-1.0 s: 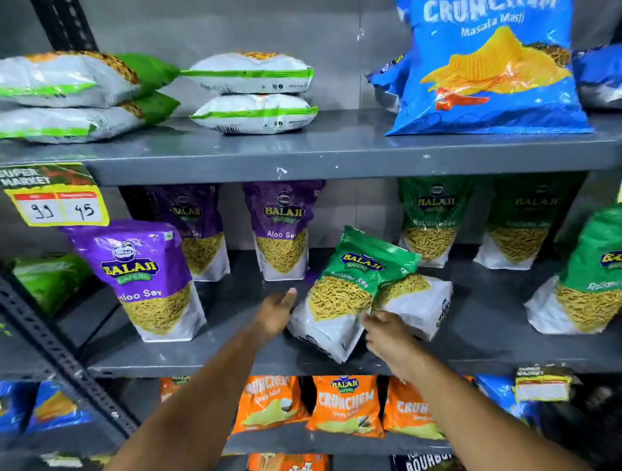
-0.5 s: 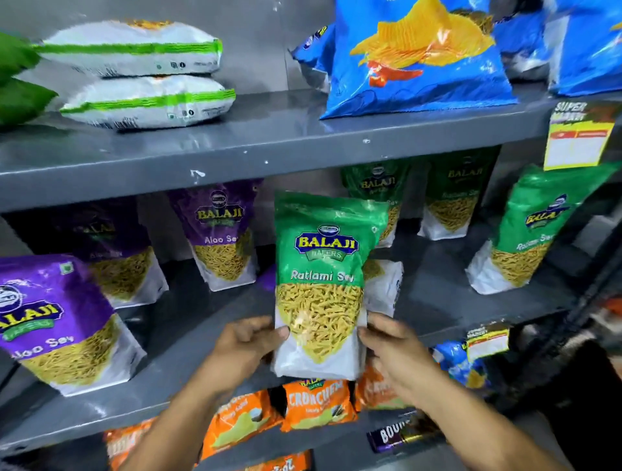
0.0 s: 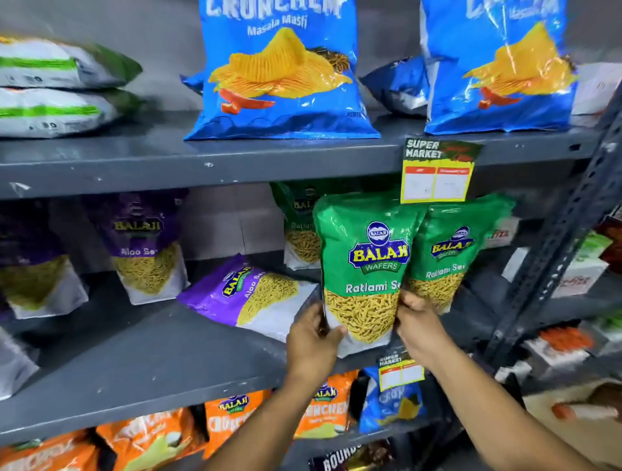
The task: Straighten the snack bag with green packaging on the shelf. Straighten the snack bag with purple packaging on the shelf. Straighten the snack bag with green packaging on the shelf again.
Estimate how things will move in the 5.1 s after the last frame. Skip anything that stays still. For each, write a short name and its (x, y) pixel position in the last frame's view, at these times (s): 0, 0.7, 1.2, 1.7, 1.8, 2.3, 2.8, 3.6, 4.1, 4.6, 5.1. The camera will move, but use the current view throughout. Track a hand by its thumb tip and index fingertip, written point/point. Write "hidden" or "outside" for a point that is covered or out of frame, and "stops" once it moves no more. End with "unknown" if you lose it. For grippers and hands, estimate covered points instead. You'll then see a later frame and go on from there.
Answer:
green Balaji Ratlami Sev snack bag: (364, 272) (372, 293) (372, 293) (372, 293) (372, 293) (372, 293) (372, 293) (372, 293) (372, 293) (372, 293) (372, 285)
purple Balaji Aloo Sev snack bag: (253, 299) (253, 299) (250, 304) (248, 303) (242, 306) (137, 276) (121, 284) (93, 304) (87, 304) stops
left hand: (343, 331)/(342, 305) (322, 356)/(320, 346) (249, 322)/(254, 330) (255, 319)/(259, 323) (246, 322)/(246, 325) (118, 324)/(120, 309) (93, 345)/(99, 320) (60, 373)/(82, 342) (54, 395)/(57, 370) (254, 355)/(254, 333) (332, 331)/(334, 314)
right hand: (386, 307)/(375, 290) (400, 332)/(392, 320) (262, 276)/(261, 264) (276, 288)/(286, 291) (270, 293)/(281, 299) (166, 318)/(170, 306) (164, 338)/(174, 303) (141, 354)/(143, 338) (181, 372)/(181, 340) (393, 352)/(395, 330) (385, 328)/(375, 315)

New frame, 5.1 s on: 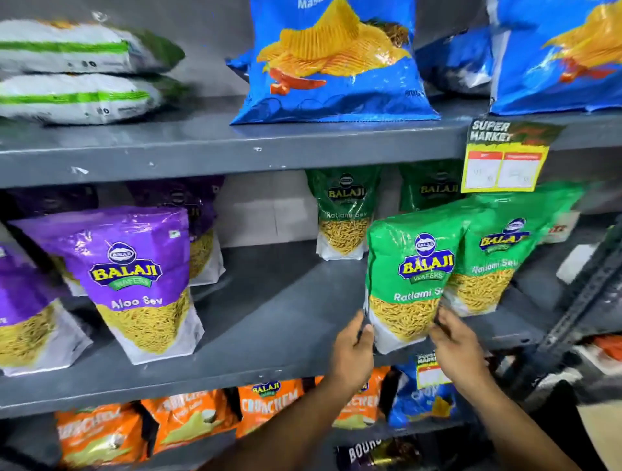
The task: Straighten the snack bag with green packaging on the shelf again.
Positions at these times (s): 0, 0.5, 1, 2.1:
green Balaji Ratlami Sev snack bag: (413, 279) (357, 262) (357, 262) (367, 263)
left hand: (371, 325)/(372, 308) (323, 307)/(333, 290) (320, 315)/(332, 298) (286, 335)/(285, 316)
right hand: (426, 325)/(415, 311) (380, 312)/(374, 294) (389, 315)/(377, 285) (375, 339)/(364, 326)

